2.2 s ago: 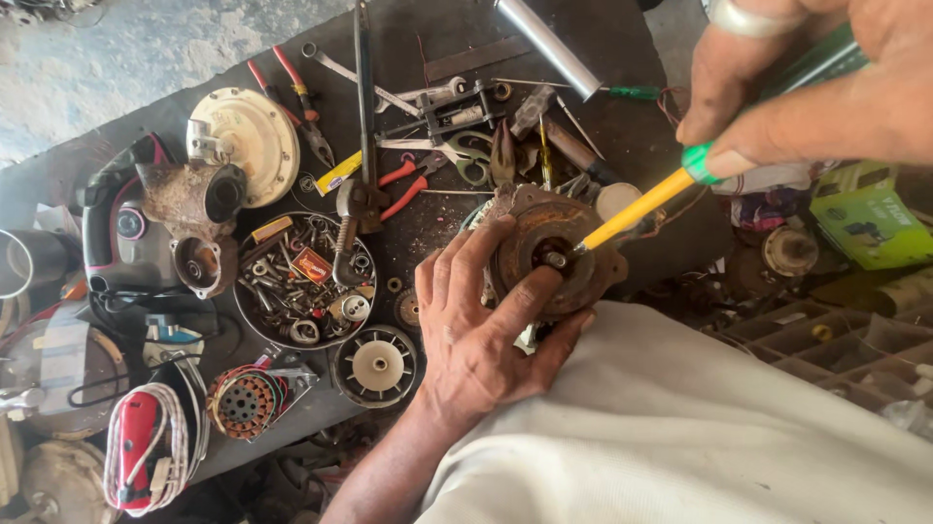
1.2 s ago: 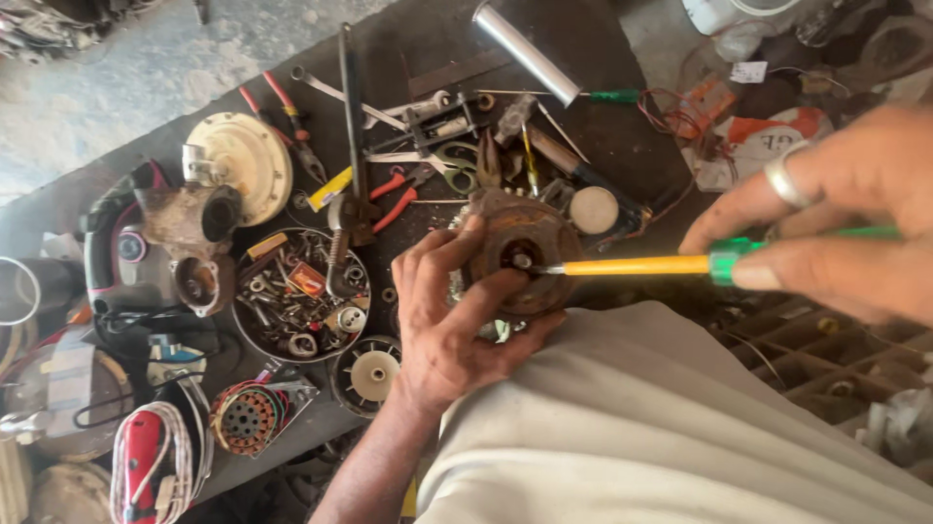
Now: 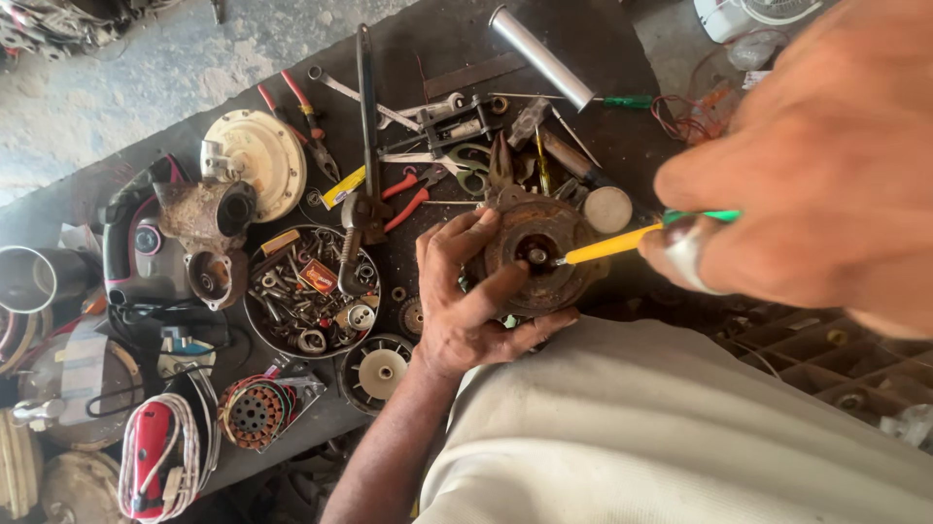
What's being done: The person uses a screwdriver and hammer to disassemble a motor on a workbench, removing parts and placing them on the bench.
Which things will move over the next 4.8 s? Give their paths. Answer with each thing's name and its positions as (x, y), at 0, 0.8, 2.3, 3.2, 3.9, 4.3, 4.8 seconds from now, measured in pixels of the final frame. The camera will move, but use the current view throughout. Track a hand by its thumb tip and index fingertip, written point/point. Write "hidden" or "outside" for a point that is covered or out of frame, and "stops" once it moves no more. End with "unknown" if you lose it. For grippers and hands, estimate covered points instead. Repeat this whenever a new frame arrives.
screwdriver with green handle and yellow shaft: (668, 224) (668, 239) (789, 83) (826, 9) (873, 144) outside (816, 156)
rusty round electric motor: (536, 255) (534, 253) (524, 232) (555, 203) stops
left hand: (569, 314)/(521, 268) (566, 312)/(526, 273) (551, 282)/(457, 237) (609, 243)/(479, 210) (613, 235)/(483, 204) stops
right hand: (746, 261)/(682, 251) (744, 247)/(674, 226) (799, 129)/(773, 98) (869, 4)/outside outside/(931, 68) outside (927, 315)/(857, 259)

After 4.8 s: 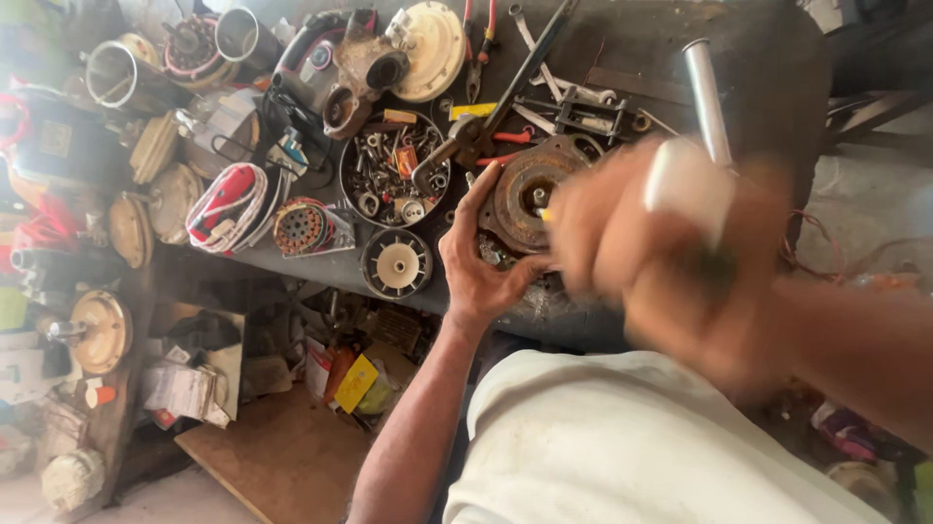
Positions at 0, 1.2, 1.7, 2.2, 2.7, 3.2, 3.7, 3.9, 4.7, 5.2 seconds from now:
screwdriver with green handle and yellow shaft: (641, 245) (586, 139) (523, 146) (446, 117) (444, 262) (451, 249) (445, 257) (443, 251) (566, 211) (477, 262)
rusty round electric motor: (539, 196) (528, 195) (535, 202) (521, 207) (525, 219) (541, 210) (526, 221) (528, 216) (524, 209) (532, 220)
left hand: (564, 260)/(490, 164) (559, 252)/(477, 166) (532, 264)/(490, 161) (516, 269)/(484, 166) (481, 254)/(483, 179) (471, 243)/(484, 180) (489, 182)/(517, 164) (507, 183)/(551, 200) (515, 191)/(543, 183) (527, 199)/(549, 194)
right hand: (608, 403)/(622, 347) (522, 286)/(526, 258) outside/(592, 55) (388, 120)/(440, 157) (306, 355)/(350, 338) (302, 331)/(335, 320) (308, 310)/(330, 303) (310, 322)/(341, 324) (691, 200)/(675, 236) (371, 335)/(406, 340)

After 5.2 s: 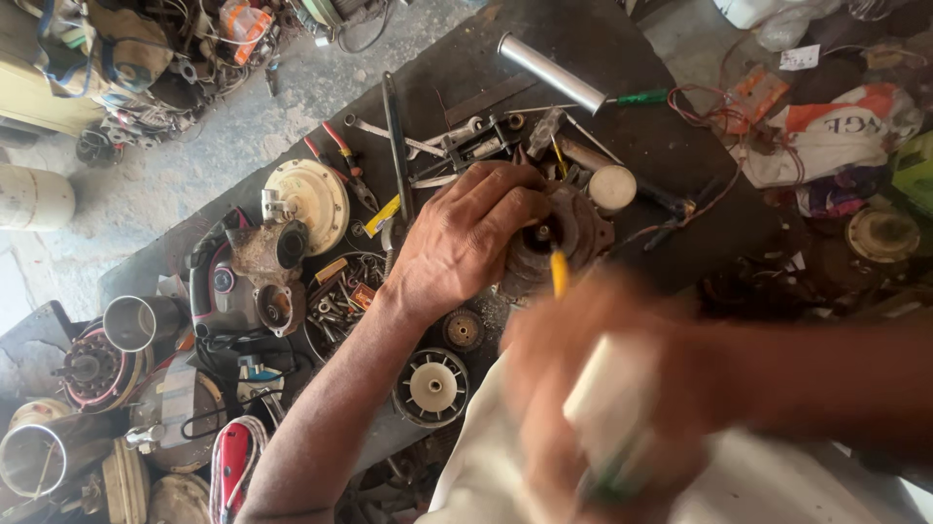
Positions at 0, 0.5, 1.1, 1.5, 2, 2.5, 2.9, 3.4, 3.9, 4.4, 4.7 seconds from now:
screwdriver with green handle and yellow shaft: (563, 294) (570, 304) (686, 122) (708, 148) (666, 168) (702, 196) (705, 173) (678, 121) (659, 44) outside (673, 82)
rusty round electric motor: (544, 234) (530, 232) (532, 231) (534, 231) (536, 232) (536, 234) (538, 222) (550, 216) (567, 233) (572, 218) (563, 226)
left hand: (524, 222)/(539, 203) (511, 227)/(528, 200) (517, 205)/(518, 195) (505, 208)/(516, 192) (509, 202)/(512, 194) (511, 209)/(517, 196) (499, 214)/(539, 179) (535, 211)/(539, 184) (549, 225)/(559, 200) (544, 234)/(564, 203) (538, 232)/(536, 212)
right hand: (537, 441)/(568, 417) (589, 430)/(613, 403) outside/(814, 83) (843, 67)/(806, 119) (727, 116)/(692, 145) (764, 165)/(739, 173) (758, 151)/(736, 155) (748, 80)/(735, 65) (669, 24)/(666, 1) (680, 32)/(679, 16) (695, 21)/(697, 11)

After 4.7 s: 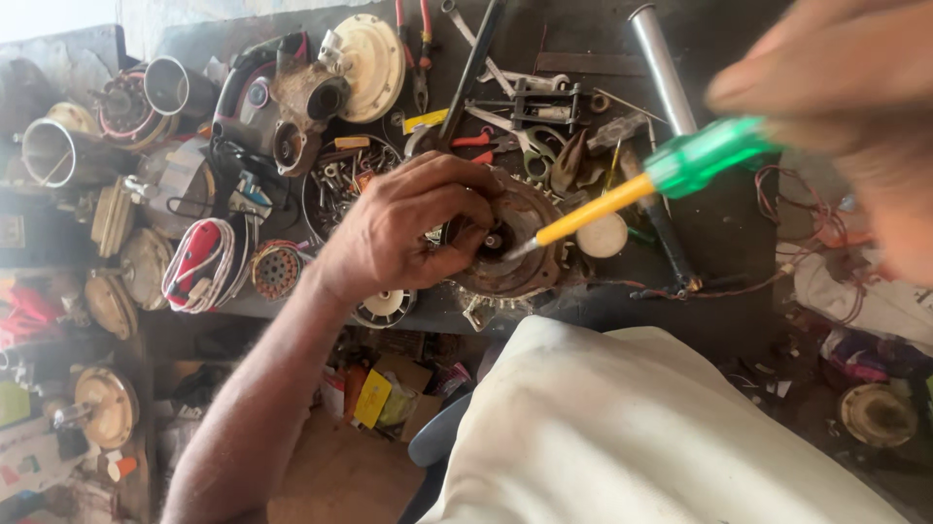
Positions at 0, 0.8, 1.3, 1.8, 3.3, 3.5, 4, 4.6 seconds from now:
screwdriver with green handle and yellow shaft: (652, 179) (439, 190) (416, 186) (572, 271) (518, 250) (509, 233) (510, 230) (506, 269)
rusty round electric motor: (497, 242) (497, 243) (502, 239) (490, 231) (449, 249) (450, 245) (454, 253) (461, 248)
left hand: (474, 232)/(479, 215) (477, 229)/(471, 209) (484, 230)/(471, 209) (470, 214)/(461, 201) (451, 249)/(450, 204) (456, 252)/(466, 202) (472, 228)/(472, 208) (454, 227)/(469, 225)
right hand: (716, 128)/(719, 119) (452, 203)/(388, 143) (303, 103)/(336, 118) (608, 295)/(609, 246) (515, 271)/(467, 185) (509, 257)/(473, 141) (506, 253)/(489, 138) (491, 255)/(505, 192)

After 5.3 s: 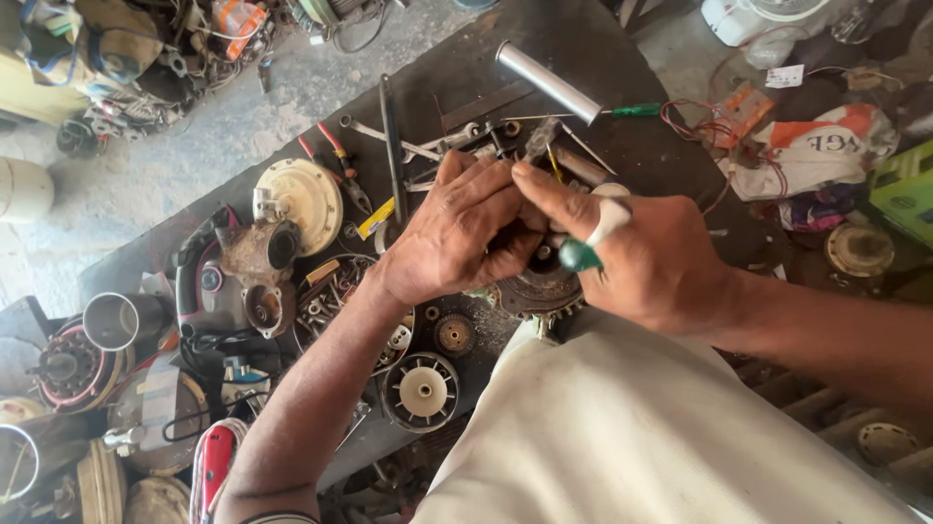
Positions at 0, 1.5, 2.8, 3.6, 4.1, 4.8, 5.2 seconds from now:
screwdriver with green handle and yellow shaft: (583, 256) (562, 201) (550, 160) (571, 198) (629, 29) (551, 52) outside
rusty round electric motor: (542, 262) (528, 263) (557, 227) (554, 222) (564, 200) (578, 176) (559, 191)
left hand: (530, 239)/(526, 211) (542, 245)/(525, 216) (537, 229)/(518, 215) (559, 213)/(539, 200) (565, 208)/(555, 189) (595, 197)/(587, 156) (562, 200)/(558, 189)
right hand: (573, 254)/(535, 169) (540, 227)/(540, 153) (533, 195)/(515, 132) (595, 228)/(503, 182) (548, 48)/(524, 32) (544, 26)/(545, 28) outside

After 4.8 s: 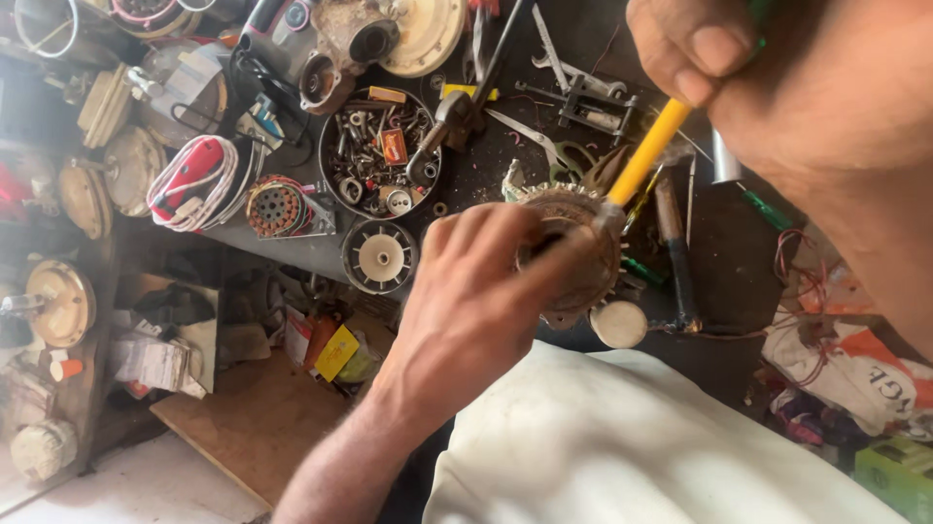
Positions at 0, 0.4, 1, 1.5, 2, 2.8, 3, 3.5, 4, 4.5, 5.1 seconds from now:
screwdriver with green handle and yellow shaft: (682, 102) (737, 67) (792, 268) (648, 312) (542, 347) (392, 457) (318, 406) (439, 317) (547, 366) (450, 397) (348, 430)
rusty round electric motor: (561, 255) (555, 243) (547, 266) (509, 258) (512, 270) (523, 267) (529, 273) (536, 233) (517, 261) (495, 278) (518, 262)
left hand: (561, 284)/(583, 246) (550, 253)/(554, 242) (553, 244)/(558, 230) (507, 240)/(500, 221) (516, 251)/(511, 238) (528, 247)/(522, 231) (528, 252)/(523, 235) (526, 203)/(528, 192) (514, 236)/(511, 222) (518, 250)/(517, 238) (518, 233)/(516, 220)
right hand: (694, 72)/(704, 69) (773, 31)/(746, 60) outside/(830, 225) (818, 475)/(746, 313) (658, 505)/(648, 371) (283, 478)/(364, 416) (250, 423)/(317, 374) (311, 406)/(356, 399) outside/(647, 417) (253, 415)/(316, 364) (312, 397)/(352, 366)

